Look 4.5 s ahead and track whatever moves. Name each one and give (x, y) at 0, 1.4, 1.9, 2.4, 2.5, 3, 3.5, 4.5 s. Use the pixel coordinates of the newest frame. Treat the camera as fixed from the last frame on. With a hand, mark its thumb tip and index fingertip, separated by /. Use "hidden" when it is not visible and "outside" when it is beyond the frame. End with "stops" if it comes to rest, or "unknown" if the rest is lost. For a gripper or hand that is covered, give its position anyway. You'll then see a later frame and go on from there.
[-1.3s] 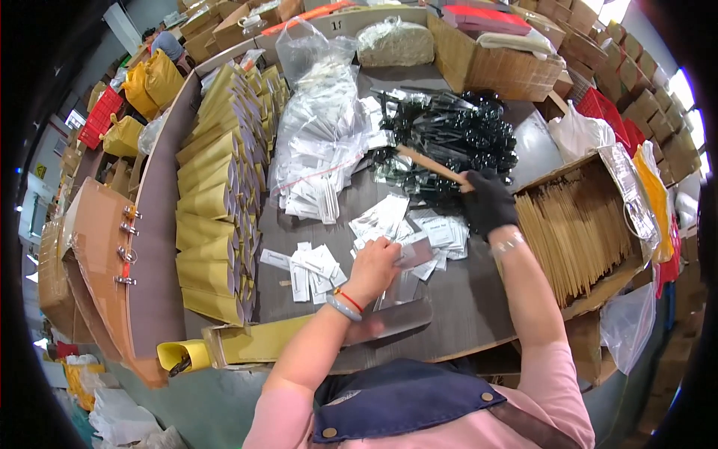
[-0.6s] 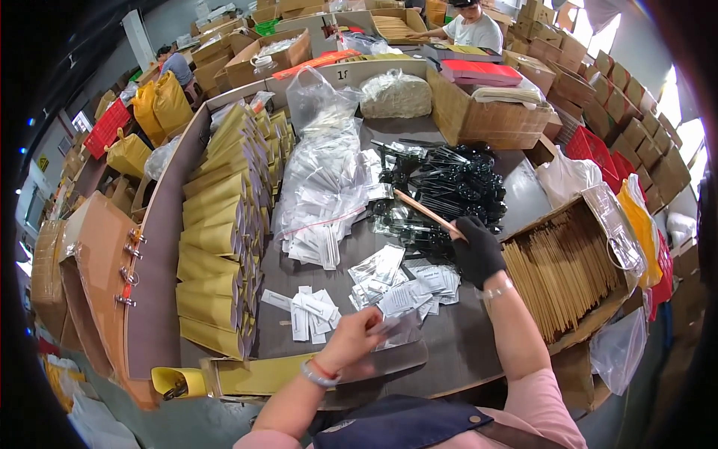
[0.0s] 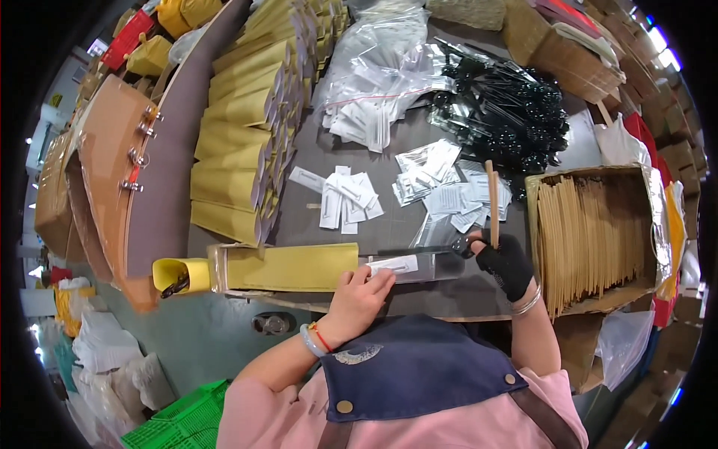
curved metal filling guide: (424, 267) (408, 270) (421, 257) (403, 271) (380, 270) (410, 265) stops
yellow paper sleeve: (292, 267) (317, 269) (226, 185) stops
bunch of small white packets: hidden hidden hidden hidden hidden (361, 188) (438, 166) (442, 212)
left hand: (380, 303)/(393, 279) (385, 275)/(395, 266) (354, 266)/(333, 228) (360, 271)/(328, 236) (361, 268)/(333, 231) (354, 192)/(352, 192) (437, 180)/(423, 161) (430, 212)/(435, 195)
right hand: (472, 246)/(469, 240) (413, 285)/(422, 253) (444, 283)/(454, 246) (417, 292)/(422, 256) (387, 291)/(391, 255) (586, 253)/(593, 247) (588, 267)/(593, 262) (511, 141)/(517, 128)

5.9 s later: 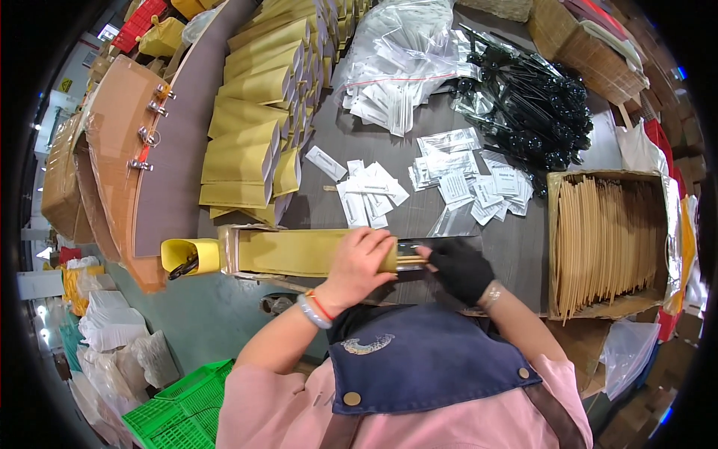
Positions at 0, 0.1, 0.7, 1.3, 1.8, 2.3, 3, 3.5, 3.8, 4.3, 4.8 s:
curved metal filling guide: (426, 247) (426, 247) (425, 252) (434, 253) (430, 253) (388, 251) (432, 251) stops
yellow paper sleeve: (314, 253) (324, 250) (294, 235) (236, 196) stops
pair of wooden chopsticks: hidden hidden hidden hidden hidden hidden hidden (639, 218) (514, 125) (522, 132) (436, 225)
bunch of small white packets: hidden hidden hidden hidden hidden hidden (449, 185) (449, 141) (449, 146) (432, 256) (408, 262)
left hand: (390, 279)/(392, 239) (397, 276)/(403, 236) (367, 261)/(383, 252) (377, 254)/(346, 215) (374, 254)/(347, 215) (371, 252)/(350, 215) (442, 189)/(441, 179) (446, 150)/(440, 134) (433, 156)/(427, 135) (414, 264)/(423, 241) (388, 290)/(401, 267)
right hand: (433, 269)/(420, 254) (433, 267)/(426, 254) (432, 280)/(441, 243) (453, 275)/(462, 237) (447, 278)/(456, 240) (395, 274)/(399, 235) (600, 259)/(606, 256) (619, 248)/(626, 241) (538, 153)/(542, 138) (543, 152)/(542, 148) (453, 252)/(456, 240)

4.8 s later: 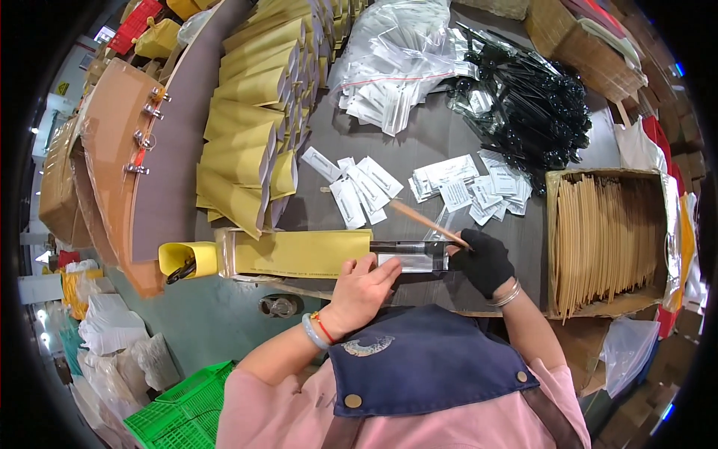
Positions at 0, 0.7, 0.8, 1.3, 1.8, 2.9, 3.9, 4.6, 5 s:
curved metal filling guide: (409, 256) (409, 256) (409, 256) (452, 237) (429, 253) stops
yellow paper sleeve: (303, 254) (324, 253) (326, 252) (229, 173) (232, 190) stops
pair of wooden chopsticks: (433, 226) (421, 257) hidden hidden hidden hidden hidden hidden hidden
pair of wooden chopsticks: hidden hidden hidden hidden hidden hidden (491, 132) (419, 233) (407, 260)
bunch of small white packets: hidden hidden hidden hidden hidden (402, 184) (424, 253) (407, 262) hidden
left hand: (386, 292)/(398, 269) (396, 272)/(406, 232) (399, 264)/(411, 229) (281, 191)/(288, 181) (375, 254)/(339, 215) (392, 185)/(386, 183) (413, 260)/(416, 238) (383, 294)/(393, 264) (393, 276)/(396, 233)
right hand: (451, 252)/(454, 240) (441, 258)/(444, 254) (407, 266)/(413, 252) (463, 265)/(482, 231) (445, 273)/(455, 236) (599, 262)/(605, 258) (499, 169)/(512, 162) (449, 257)/(449, 243) (426, 265)/(418, 250)

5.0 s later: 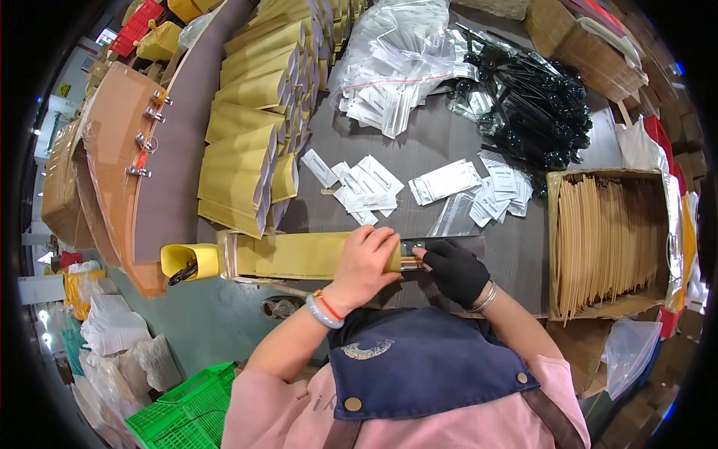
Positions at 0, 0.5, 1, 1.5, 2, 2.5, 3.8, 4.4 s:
curved metal filling guide: (432, 245) (421, 250) (440, 245) (399, 258) (425, 254) stops
yellow paper sleeve: (317, 255) (328, 255) (231, 183) (231, 183) (231, 183) (231, 183) hidden hidden
bunch of small white packets: hidden hidden hidden hidden (406, 196) (452, 179) (433, 258) (433, 258)
small white sachet: hidden hidden hidden hidden hidden hidden (474, 184) (419, 222)
left hand: (394, 279)/(398, 236) (392, 273)/(416, 254) (322, 213)/(326, 194) (374, 255)/(344, 216) (397, 206)/(389, 199) (435, 199)/(430, 176) (471, 189)/(467, 183) (414, 227)/(410, 212)
right hand: (428, 268)/(420, 253) (424, 270)/(432, 241) (453, 269)/(466, 232) (409, 281)/(412, 243) (589, 248)/(598, 243) (604, 258)/(610, 258) (496, 148)/(509, 141) (505, 174)/(504, 167)

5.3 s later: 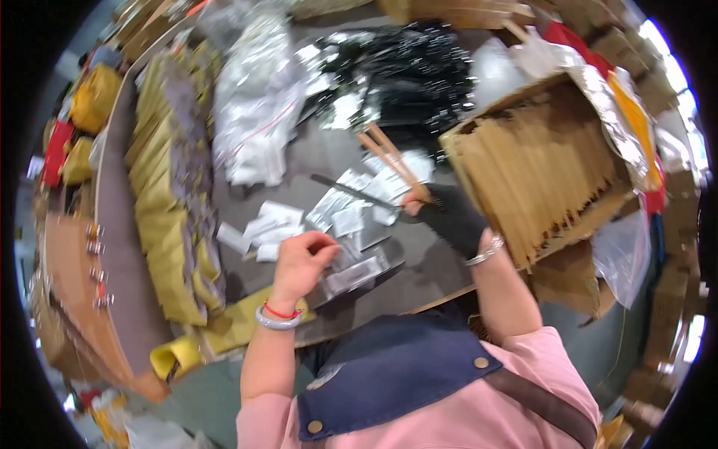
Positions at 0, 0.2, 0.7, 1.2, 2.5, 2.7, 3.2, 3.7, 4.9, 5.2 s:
curved metal filling guide: (357, 273) (357, 273) (357, 273) (357, 273) (357, 273) (357, 273) (350, 268) (380, 249) (395, 254) (391, 244)
yellow paper sleeve: (241, 321) (241, 321) (241, 321) (246, 319) (263, 310) (265, 308) (270, 301) (167, 293) (161, 231) (156, 257)
pile of yellow paper sleeves: (176, 180) (176, 180) (176, 180) (176, 180) (176, 180) (176, 180) (176, 180) (176, 180) (169, 149) (168, 177)
pair of wooden chopsticks: (398, 166) (377, 206) (372, 263) (351, 273) (350, 279) hidden hidden hidden hidden hidden
wrapped black plastic spoon: (365, 196) (364, 245) (340, 262) (326, 266) (337, 262) hidden hidden hidden hidden hidden
bunch of small white packets: (355, 275) (355, 275) (337, 279) (327, 279) (337, 274) hidden hidden hidden hidden hidden
small white sachet: (339, 256) (342, 274) hidden hidden hidden hidden hidden hidden hidden hidden
left hand: (334, 250)/(333, 249) (334, 286)/(330, 271) (315, 313)/(292, 279) (319, 306)/(298, 274) (333, 297)/(321, 261) (338, 294)/(328, 255) (330, 292)/(342, 263) (220, 296)/(215, 272) (207, 209)/(156, 183) (205, 249)/(164, 208)
right hand: (408, 208)/(404, 206) (401, 233)/(399, 233) (392, 260)/(369, 252) (364, 276)/(347, 268) (375, 262)/(378, 252) (351, 276)/(355, 266) (358, 279)/(355, 250) (410, 271)/(413, 236) (413, 274)/(421, 241) (409, 270)/(417, 235)

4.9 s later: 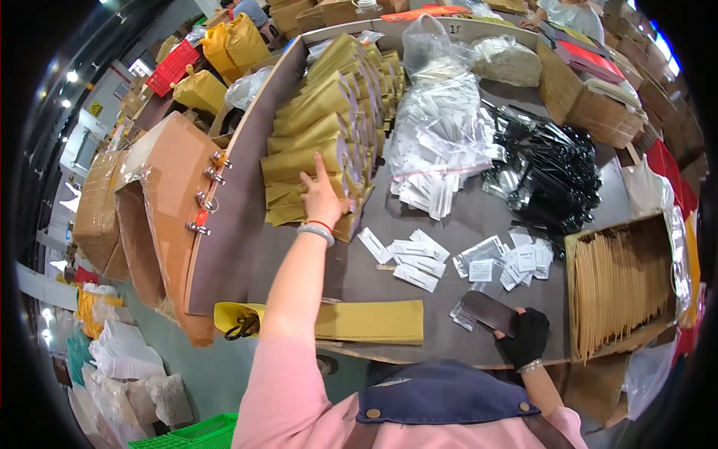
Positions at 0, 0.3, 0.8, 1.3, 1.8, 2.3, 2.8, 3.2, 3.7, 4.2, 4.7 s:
curved metal filling guide: (494, 314) (496, 305) (479, 318) (447, 322) (465, 321) stops
yellow paper sleeve: (297, 199) (288, 220) (301, 256) (301, 256) hidden hidden hidden hidden hidden hidden hidden
pile of yellow paper sleeves: (328, 129) (324, 156) (332, 150) stops
wooden chopstick: hidden hidden hidden hidden hidden hidden (620, 309) (643, 330) (578, 391) hidden hidden
bunch of small white packets: hidden hidden hidden hidden (473, 263) (466, 255) (454, 320) (456, 320) (465, 321) stops
left hand: (349, 204)/(312, 154) (339, 238)/(322, 183) (425, 323)/(411, 291) (420, 324)/(393, 286) (468, 271)/(465, 241) (461, 261)/(453, 245) (432, 324)/(439, 310) (434, 332)/(442, 316) (445, 319)/(450, 304) (448, 311)/(451, 293) (517, 268)/(517, 251)
right hand: (499, 336)/(518, 311) (501, 331)/(520, 305) (492, 340)/(507, 308) (454, 342)/(464, 310) (532, 322)/(544, 306) (592, 311)/(596, 311) (593, 307)/(595, 306) (615, 345)/(621, 342) (574, 405)/(582, 402) (608, 304)/(615, 299) (630, 297)/(636, 293)

